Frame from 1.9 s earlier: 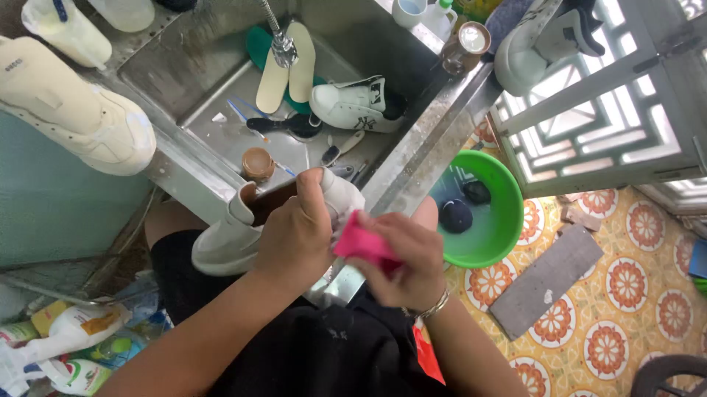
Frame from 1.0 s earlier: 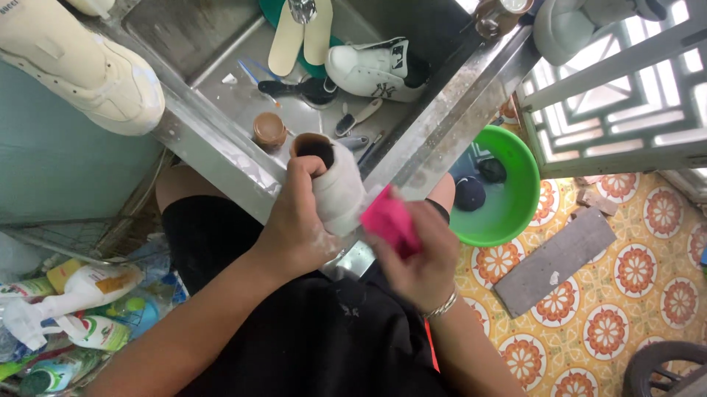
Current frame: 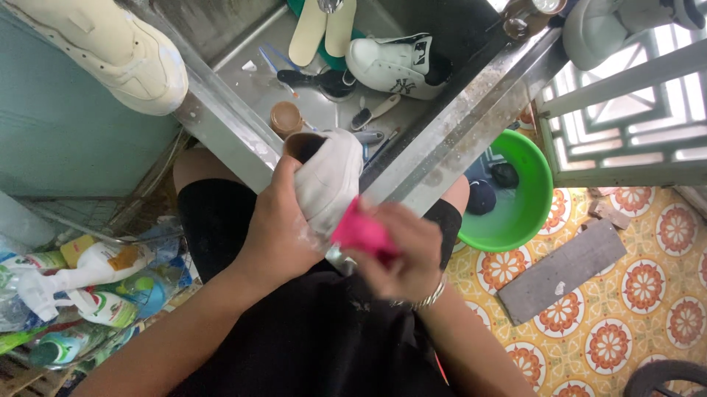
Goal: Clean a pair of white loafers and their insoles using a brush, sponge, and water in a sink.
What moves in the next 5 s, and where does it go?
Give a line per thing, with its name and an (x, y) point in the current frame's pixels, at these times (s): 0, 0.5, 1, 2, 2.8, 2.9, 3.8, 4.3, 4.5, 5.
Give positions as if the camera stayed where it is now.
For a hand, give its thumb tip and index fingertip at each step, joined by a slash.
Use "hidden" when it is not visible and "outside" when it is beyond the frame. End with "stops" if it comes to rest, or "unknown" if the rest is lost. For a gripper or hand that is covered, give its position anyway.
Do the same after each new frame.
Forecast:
white loafer: (327, 182) (322, 184) (316, 194) (320, 197) (314, 206) (300, 211) (276, 221) (266, 219) (265, 218) (251, 220)
pink scrub brush: (363, 233) (348, 249) (342, 255) (372, 219) (361, 227) (338, 262) (346, 206) (365, 165) (346, 196) (335, 183)
left hand: (350, 226)/(310, 163) (348, 231)/(295, 174) (339, 246)/(287, 182) (315, 254)/(291, 214) (313, 261)/(289, 222) (292, 270)/(268, 236) (257, 282)/(230, 241) (246, 277)/(223, 242) (245, 278)/(223, 239) (239, 276)/(198, 218)
right hand: (342, 249)/(361, 207) (333, 260)/(343, 224) (327, 259)/(336, 221) (340, 247)/(345, 215) (339, 251)/(344, 222) (328, 256)/(333, 220) (328, 218)/(335, 188) (341, 186)/(344, 168) (333, 205)/(334, 178) (321, 198)/(323, 178)

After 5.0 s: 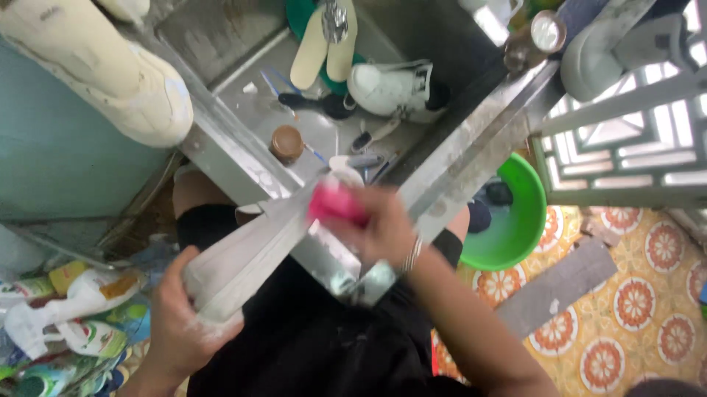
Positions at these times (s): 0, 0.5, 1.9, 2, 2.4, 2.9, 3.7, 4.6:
white loafer: (254, 251) (283, 167) (406, 83) (408, 81) (407, 85) (377, 110) (364, 90) (398, 62)
pink scrub brush: (337, 205) (377, 106) (326, 158) stops
flexible chrome faucet sprayer: (335, 22) (335, 22) (335, 22) (335, 22) (335, 22) (369, 22) (368, 13) (357, 23)
left hand: (241, 311)/(199, 251) (276, 223)/(237, 174) (347, 77)/(350, 75) (352, 70)/(355, 76) (319, 58)/(330, 68) (349, 10)/(373, 9) (352, 7)/(378, 7) (343, 15)/(363, 14)
right hand: (328, 231)/(329, 210) (370, 113)/(390, 91) (478, 59)/(454, 55) (477, 56)/(454, 53) (470, 55)/(449, 54) (420, 60)/(405, 65) (398, 35)/(376, 45) (471, 23)/(440, 33)

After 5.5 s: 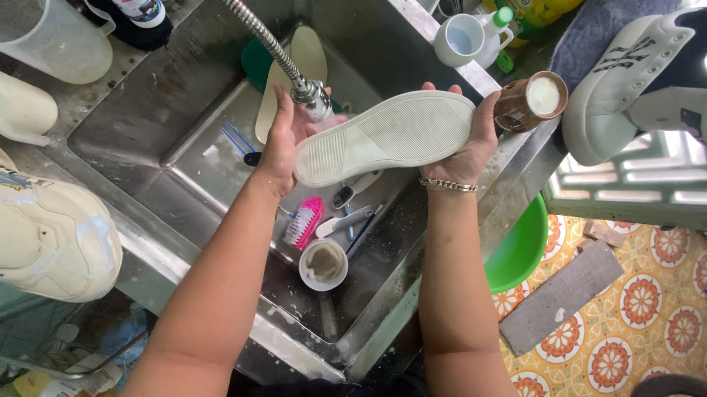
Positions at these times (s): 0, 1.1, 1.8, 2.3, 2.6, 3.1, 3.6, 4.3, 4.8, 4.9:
white loafer: (384, 137) (340, 124) (320, 141) (338, 134) (337, 136) (364, 125) (419, 100) (282, 237) outside outside
pink scrub brush: (304, 222) (304, 222) (304, 222) (304, 222) (304, 222) (304, 222) (304, 222) (309, 223) (312, 224) (320, 223)
left hand: (274, 88)/(330, 90) (297, 110)/(308, 110) (318, 168)/(301, 149) (326, 175)/(313, 131) (334, 153)/(308, 134) (315, 122)/(317, 128) (241, 15)/(203, 3) (287, 219)/(278, 175) outside/(146, 304) outside/(134, 331)
right hand: (502, 98)/(455, 89) (396, 95)/(381, 94) (316, 133)/(332, 102) (359, 102)/(334, 115) (364, 98)/(324, 104) (354, 110)/(393, 100) (380, 108)/(470, 80) (277, 286)/(305, 171) (323, 217)/(300, 204) (316, 226)/(300, 204)

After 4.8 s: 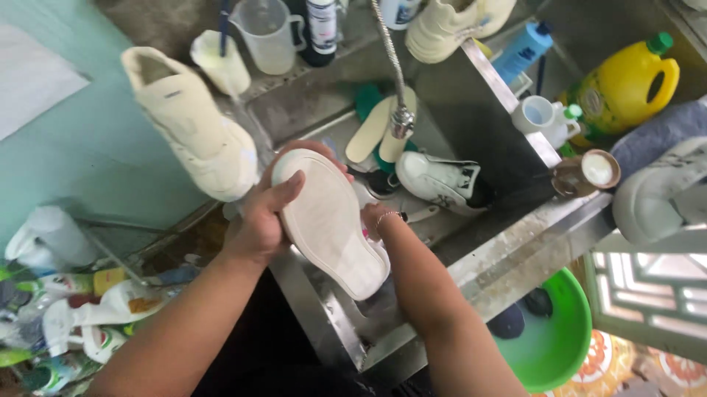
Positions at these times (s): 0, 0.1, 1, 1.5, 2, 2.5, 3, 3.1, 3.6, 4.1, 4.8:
white loafer: (329, 223) (320, 232) (343, 255) (355, 270) (354, 262) (374, 253) (378, 247) (382, 242) (384, 252) (384, 255) (388, 248)
pink scrub brush: (366, 233) (375, 231) (515, 212) (619, 176) (618, 218) (417, 277) (394, 273) (377, 289) (401, 276) (419, 267) (378, 297)
left hand: (298, 175)/(328, 151) (286, 183)/(324, 155) (343, 241)/(358, 200) (330, 234)/(366, 211) (344, 204)/(375, 204) (381, 184)/(404, 193) (389, 175)/(412, 190) (388, 175)/(411, 190) (396, 185)/(414, 199) stops
right hand: (375, 232)/(360, 217) (367, 237)/(360, 217) (525, 219)/(508, 200) (615, 178)/(624, 172) (646, 222)/(609, 201) (386, 284)/(435, 251) (374, 274)/(399, 250) (372, 278)/(391, 263) (378, 276)/(407, 252) (392, 268)/(420, 249) (367, 294)/(384, 275)

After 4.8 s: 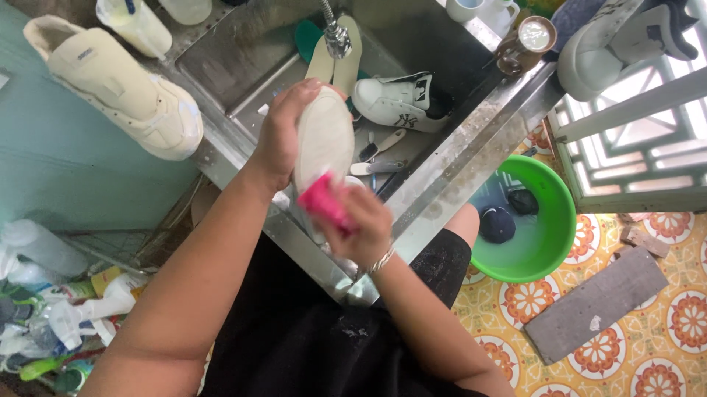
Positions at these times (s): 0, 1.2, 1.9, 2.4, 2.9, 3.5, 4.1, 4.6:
white loafer: (324, 154) (325, 153) (330, 159) (333, 166) (339, 168) (341, 181) (356, 184) (355, 186)
pink scrub brush: (326, 204) (335, 213) (355, 189) (371, 171) (354, 187) (368, 172) (410, 150) (409, 151)
left hand: (309, 84)/(338, 98) (313, 83)/(343, 96) (318, 84)/(347, 99) (326, 90)/(355, 105) (324, 87)/(361, 111) (337, 106)/(371, 123) (364, 117)/(389, 133) (362, 121)/(385, 135)
right hand: (321, 210)/(329, 184) (335, 216)/(341, 188) (339, 204)/(352, 178) (350, 185)/(363, 161) (340, 190)/(353, 168) (352, 188)/(369, 152) (373, 171)/(384, 160) (382, 172)/(395, 150)

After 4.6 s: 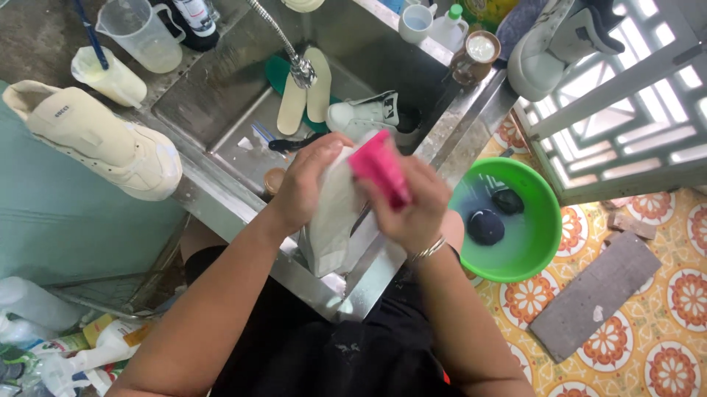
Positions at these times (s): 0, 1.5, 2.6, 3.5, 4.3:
white loafer: (335, 207) (330, 211) (334, 213) (335, 190) (332, 201)
pink scrub brush: (380, 169) (358, 202) (361, 203) (345, 231) (362, 207)
left hand: (334, 146)/(358, 156) (327, 144)/(353, 156) (324, 141)/(351, 154) (319, 133)/(348, 147) (316, 137)/(345, 149)
right hand: (359, 191)/(368, 170) (347, 210)/(356, 195) (342, 216)/(360, 177) (336, 234)/(354, 203) (344, 219)/(358, 197)

